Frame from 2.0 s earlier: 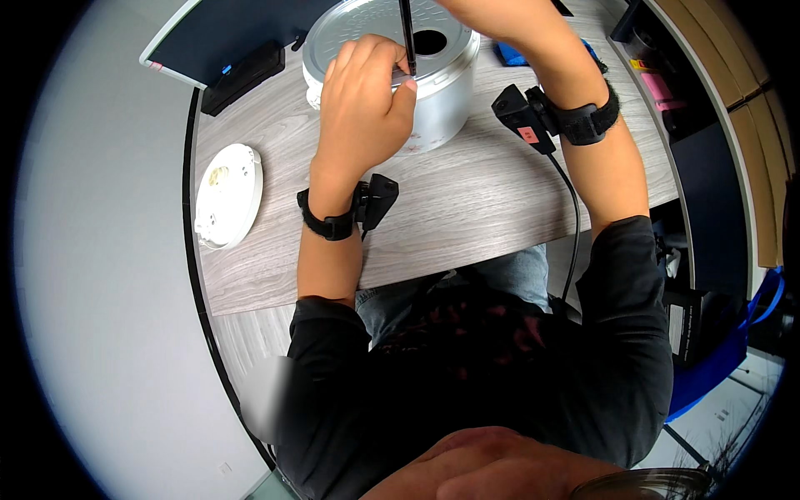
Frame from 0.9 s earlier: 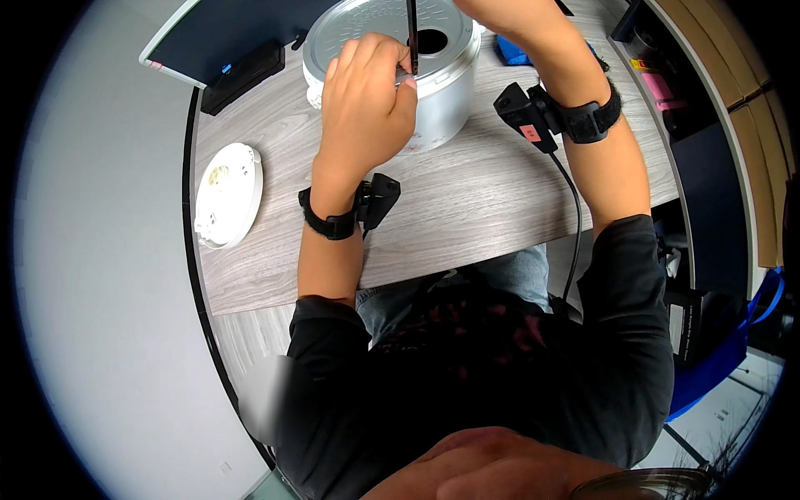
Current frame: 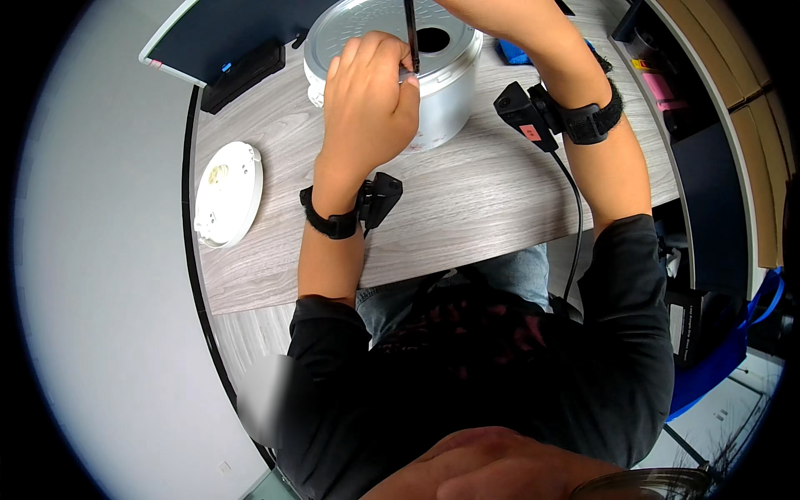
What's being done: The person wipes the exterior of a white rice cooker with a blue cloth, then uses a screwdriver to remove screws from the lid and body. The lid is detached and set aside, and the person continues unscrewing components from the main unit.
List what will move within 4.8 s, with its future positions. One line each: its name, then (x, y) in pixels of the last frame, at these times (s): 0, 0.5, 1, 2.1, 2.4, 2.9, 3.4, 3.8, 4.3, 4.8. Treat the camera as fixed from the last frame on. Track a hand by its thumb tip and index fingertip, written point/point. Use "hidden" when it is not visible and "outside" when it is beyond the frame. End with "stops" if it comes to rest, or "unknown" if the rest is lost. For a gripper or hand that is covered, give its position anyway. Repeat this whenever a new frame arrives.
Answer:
gray-handled screwdriver: (410, 22) (411, 25) (419, 25) (409, 32) (409, 32) (408, 37) (411, 32) (404, 36) (408, 39) (416, 36)

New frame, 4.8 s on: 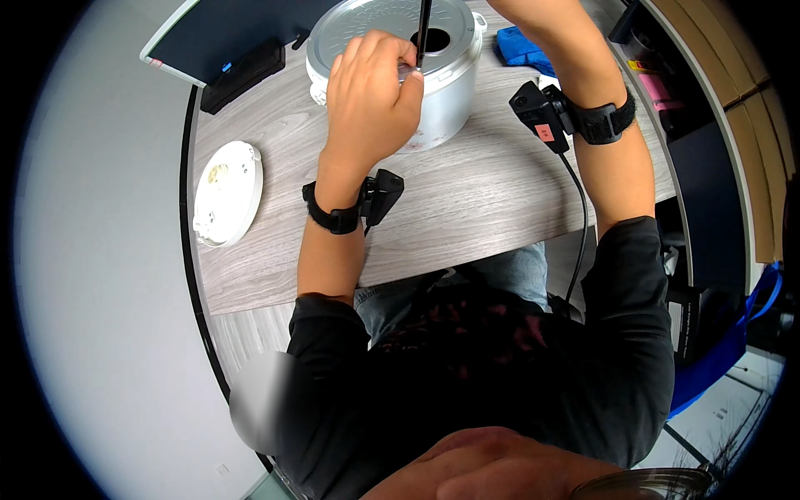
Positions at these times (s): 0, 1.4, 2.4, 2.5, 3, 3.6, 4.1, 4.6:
gray-handled screwdriver: (424, 22) (599, 147) (588, 146) (576, 132) (415, 72) (454, 51) (481, 36) outside
white rice cooker body: (402, 65) (402, 65) (402, 65) (402, 65) (386, 68) (397, 67) (403, 65) (407, 62)
left hand: (410, 75)/(406, 63) (569, 131)/(564, 129) (554, 129)/(555, 124) (539, 139)/(544, 133) (350, 99)/(342, 64) (389, 111)/(373, 72) (444, 103)/(418, 66) (424, 51)/(430, 44)
right hand: outside (589, 138)/(587, 127) (581, 134)/(573, 128) (563, 125)/(558, 112) (401, 100)/(402, 61) (426, 72)/(440, 43) (456, 29)/(463, 15) outside

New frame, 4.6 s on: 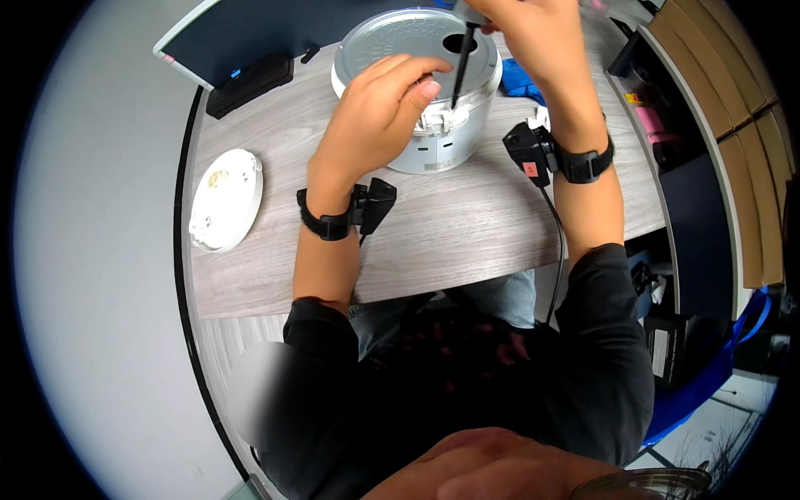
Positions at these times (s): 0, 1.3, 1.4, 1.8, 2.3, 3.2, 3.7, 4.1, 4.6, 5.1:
gray-handled screwdriver: (469, 30) (438, 33) (438, 33) (428, 45) (438, 43) (436, 42) (433, 45) (435, 48) stops
left hand: (438, 84)/(444, 75) (438, 79)/(448, 65) (438, 80)/(446, 70) (443, 82)/(428, 76) (441, 77)/(442, 78) (440, 102)/(432, 84) (412, 102)/(424, 88) stops
right hand: outside outside outside (404, 12)/outside (405, 1)/outside outside (409, 1)/outside outside outside outside

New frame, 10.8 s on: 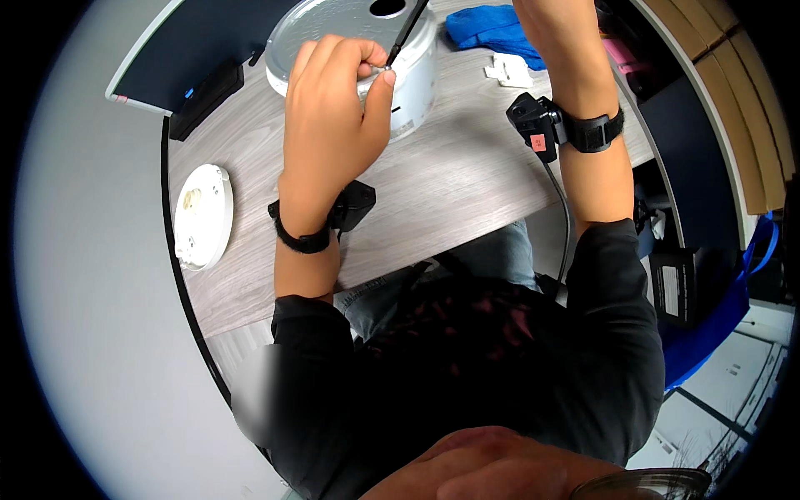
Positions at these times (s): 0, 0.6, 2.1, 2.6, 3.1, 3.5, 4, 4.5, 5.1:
gray-handled screwdriver: (412, 20) (607, 96) (580, 114) (436, 26) (421, 27) (416, 33) (421, 32) (428, 24) outside
left hand: (388, 72)/(384, 60) (522, 110)/(519, 110) (516, 138)/(522, 131) (329, 78)/(315, 47) (326, 96)/(304, 67) (397, 77)/(363, 54) (330, 96)/(323, 59) (389, 96)/(370, 65) (382, 48)/(392, 40)
right hand: outside (602, 88)/(605, 80) (576, 102)/(575, 94) (421, 47)/(420, 9) (403, 52)/(398, 16) (398, 54)/(393, 15) (402, 44)/(392, 15) (410, 23)/outside outside

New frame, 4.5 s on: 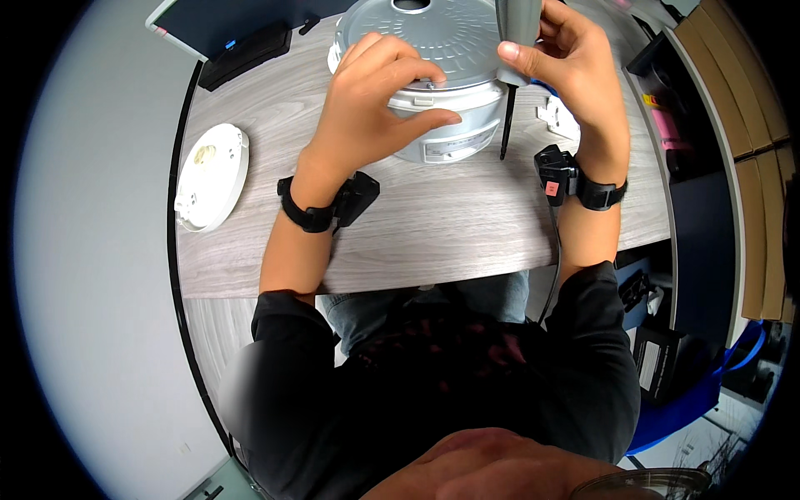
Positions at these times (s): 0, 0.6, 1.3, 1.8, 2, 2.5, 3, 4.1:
gray-handled screwdriver: (515, 57) (499, 18) (467, 5) (447, 8) (449, 8) (444, 10) (441, 13) (429, 16)
left hand: (448, 119)/(439, 81) (463, 72)/(473, 64) (450, 60)/(462, 61) (443, 61)/(457, 58) (444, 60)/(457, 57) (450, 65)/(447, 55) (450, 80)/(435, 60) (416, 85)/(419, 71)
right hand: (498, 51)/(501, 13) outside outside outside outside outside outside outside

